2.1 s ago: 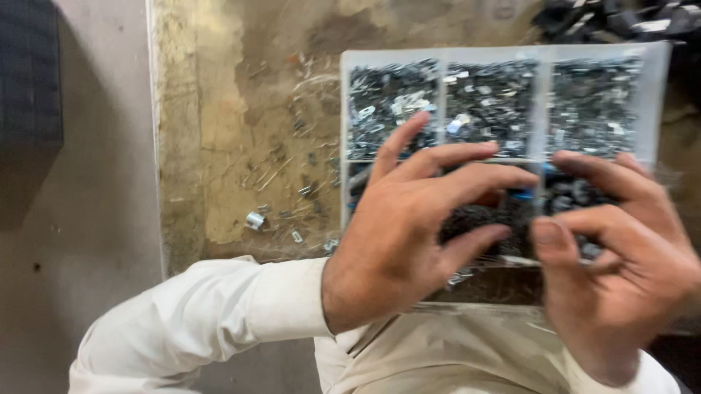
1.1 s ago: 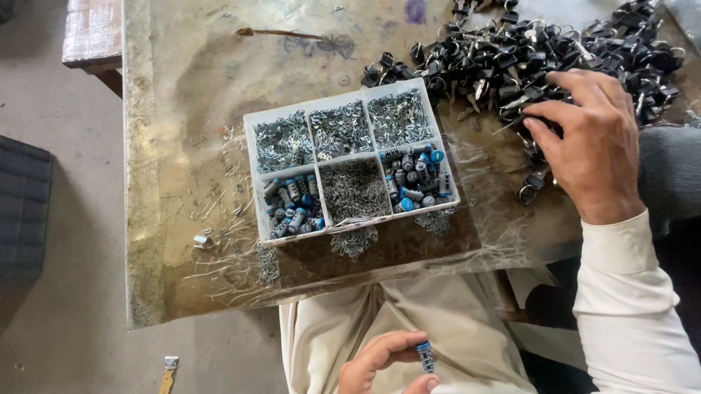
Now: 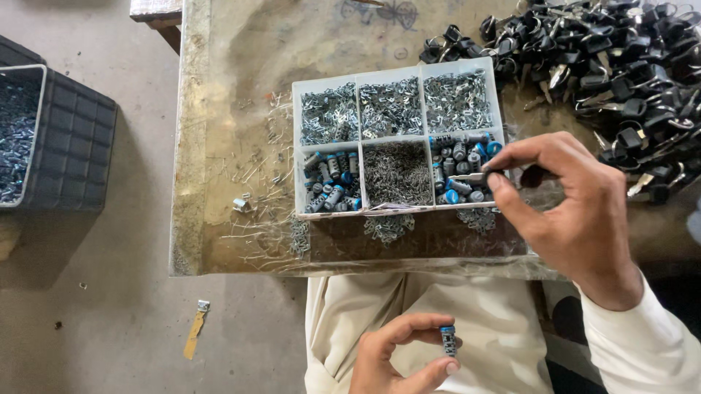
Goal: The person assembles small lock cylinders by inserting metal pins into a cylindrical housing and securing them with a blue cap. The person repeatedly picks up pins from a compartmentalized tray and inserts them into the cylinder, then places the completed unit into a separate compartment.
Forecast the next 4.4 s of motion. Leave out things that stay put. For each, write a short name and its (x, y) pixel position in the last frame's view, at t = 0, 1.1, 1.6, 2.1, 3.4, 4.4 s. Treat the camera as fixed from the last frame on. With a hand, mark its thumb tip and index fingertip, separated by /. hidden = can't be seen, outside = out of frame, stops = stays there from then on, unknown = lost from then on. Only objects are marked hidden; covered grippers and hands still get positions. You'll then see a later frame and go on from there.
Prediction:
grey lock cylinder with blue cap: (449, 340) (436, 332) (435, 329) (442, 326) (388, 297) (414, 298)
bunch of black-headed keys: (506, 177) (495, 179) (497, 180) (481, 178) (496, 187) (496, 187)
left hand: (452, 366)/(446, 323) (442, 356)/(434, 316) (440, 351)/(433, 312) (444, 350)/(440, 309) (395, 317)/(385, 281) (421, 319)/(410, 280)
right hand: (499, 175)/(498, 161) (482, 174)/(481, 155) (488, 175)/(488, 153) (492, 180)/(494, 159) (429, 254)/(426, 232) (433, 304)/(435, 286)

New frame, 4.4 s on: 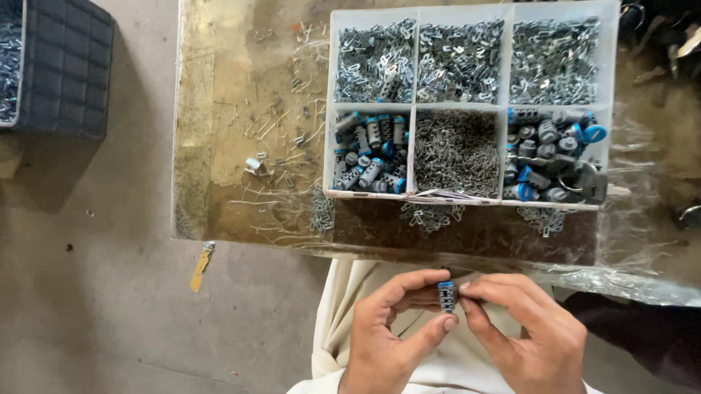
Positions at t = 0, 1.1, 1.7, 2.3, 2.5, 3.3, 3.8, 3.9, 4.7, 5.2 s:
grey lock cylinder with blue cap: (447, 297) (415, 295) (341, 267) (354, 258) (344, 270) (360, 272) (405, 283) (407, 282) (404, 285) (368, 274)
left hand: (453, 323)/(444, 275) (420, 320)/(411, 275) (352, 288)/(338, 253) (364, 281)/(348, 241) (356, 287)/(339, 250) (369, 292)/(355, 254) (410, 309)/(402, 263) (414, 308)/(405, 263) (408, 307)/(401, 264) (379, 295)/(364, 257)
right hand: (467, 304)/(473, 286) (443, 283)/(441, 265) (367, 253)/(330, 213) (410, 262)/(388, 218) (401, 272)/(375, 238) (391, 260)/(386, 225) (426, 282)/(431, 267) (427, 285)/(430, 271) (418, 287)/(417, 271) (401, 269)/(393, 251)

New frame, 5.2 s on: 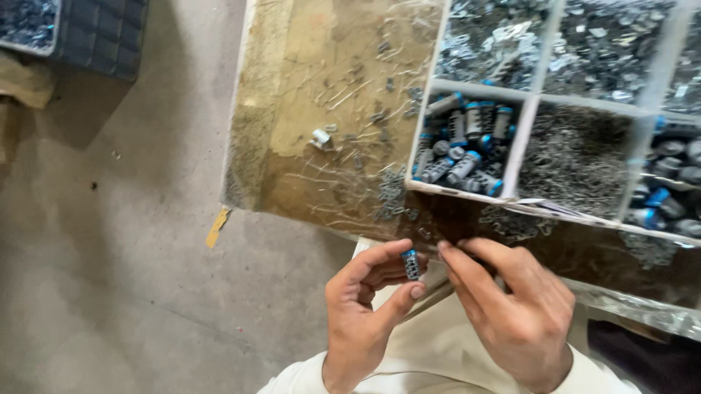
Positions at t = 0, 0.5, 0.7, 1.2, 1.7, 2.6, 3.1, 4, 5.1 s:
grey lock cylinder with blue cap: (411, 265) (471, 290) (479, 296) (459, 289) (422, 274) (491, 299) (495, 307) (516, 309) (408, 258)
left hand: (421, 290)/(407, 246) (479, 318)/(469, 269) (480, 321)/(478, 272) (462, 316)/(458, 264) (433, 297)/(417, 251) (491, 325)/(489, 276) (498, 336)/(490, 286) (518, 337)/(517, 286) (420, 282)/(404, 238)
right hand: (450, 266)/(448, 246) (506, 313)/(518, 295) (494, 312)/(504, 295) (485, 303)/(483, 278) (468, 287)/(474, 270) (508, 317)/(510, 294) (628, 299)/(648, 292) (549, 331)/(561, 317) (450, 258)/(444, 231)

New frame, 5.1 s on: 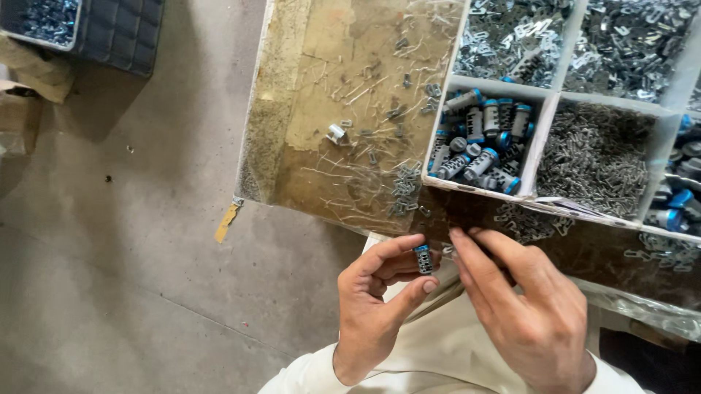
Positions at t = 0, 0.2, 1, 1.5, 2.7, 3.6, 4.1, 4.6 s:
grey lock cylinder with blue cap: (423, 259) (425, 259) (468, 286) (481, 292) (502, 317) (511, 313) hidden hidden
bunch of black-headed keys: outside outside outside outside outside (557, 319) hidden hidden
left hand: (434, 285)/(419, 240) (437, 284)/(422, 240) (475, 312)/(466, 264) (483, 318)/(480, 266) (499, 334)/(497, 305) (511, 333)/(506, 293) (493, 145)/(495, 107) (503, 116)/(504, 103)
right hand: (466, 262)/(462, 234) (468, 267)/(461, 241) (493, 296)/(505, 279) (496, 313)/(503, 290) outside (527, 320)/(529, 298) (585, 319)/(573, 278) (587, 294)/(581, 267)

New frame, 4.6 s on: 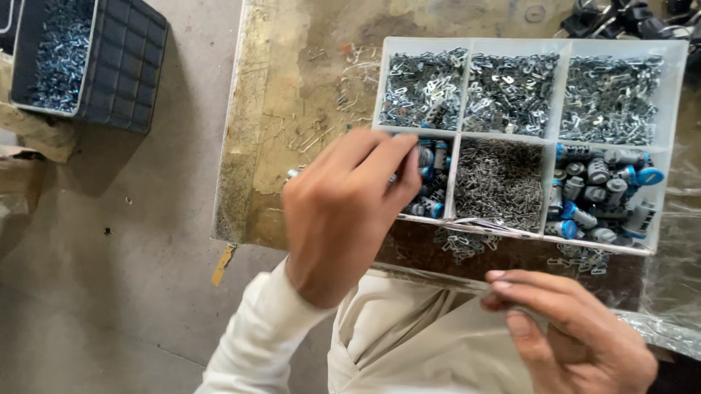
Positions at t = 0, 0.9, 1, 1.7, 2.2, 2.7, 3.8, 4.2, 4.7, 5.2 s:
grey lock cylinder with blue cap: hidden (527, 223) (535, 180) (514, 164) (513, 169) (513, 170) (520, 168) (520, 178) stops
left hand: (407, 161)/(404, 151) (510, 252)/(534, 194) (514, 224)/(534, 162) (499, 193)/(525, 140) (500, 201)/(526, 147) (500, 201)/(527, 148) (509, 202)/(535, 143) (503, 208)/(537, 158) (502, 207)/(541, 160) (504, 205)/(536, 150)
right hand: (513, 304)/(506, 279) (540, 233)/(554, 206) (555, 212)/(569, 182) (533, 211)/(547, 189) (534, 208)/(550, 198) (535, 213)/(551, 206) (548, 212)/(558, 205) (548, 214)/(558, 207) (545, 215)/(554, 205) (543, 225)/(554, 212)

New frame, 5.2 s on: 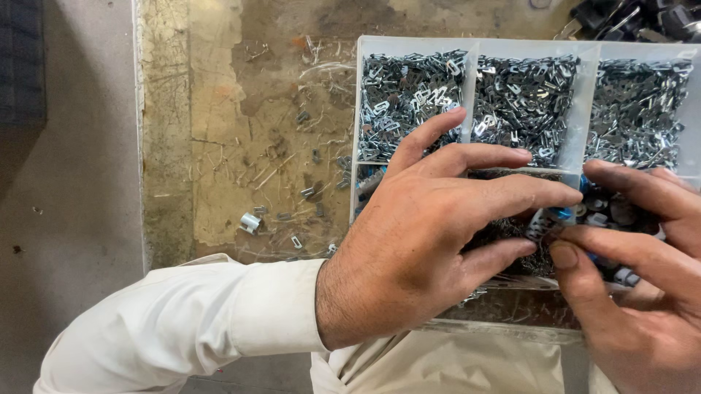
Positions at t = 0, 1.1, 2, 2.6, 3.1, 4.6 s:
grey lock cylinder with blue cap: (548, 222) (543, 233) (550, 228) (545, 209) (548, 218) (551, 236)
left hand: (529, 257)/(577, 194) (531, 253)/(583, 206) (527, 263)/(576, 201) (529, 240)/(571, 180) (531, 253)/(576, 189) (535, 273)/(572, 203)
right hand: (558, 248)/(573, 234) (550, 252)/(565, 233) (579, 254)/(581, 241) (544, 256)/(562, 224) (542, 240)/(563, 221) (586, 243)/(588, 244)

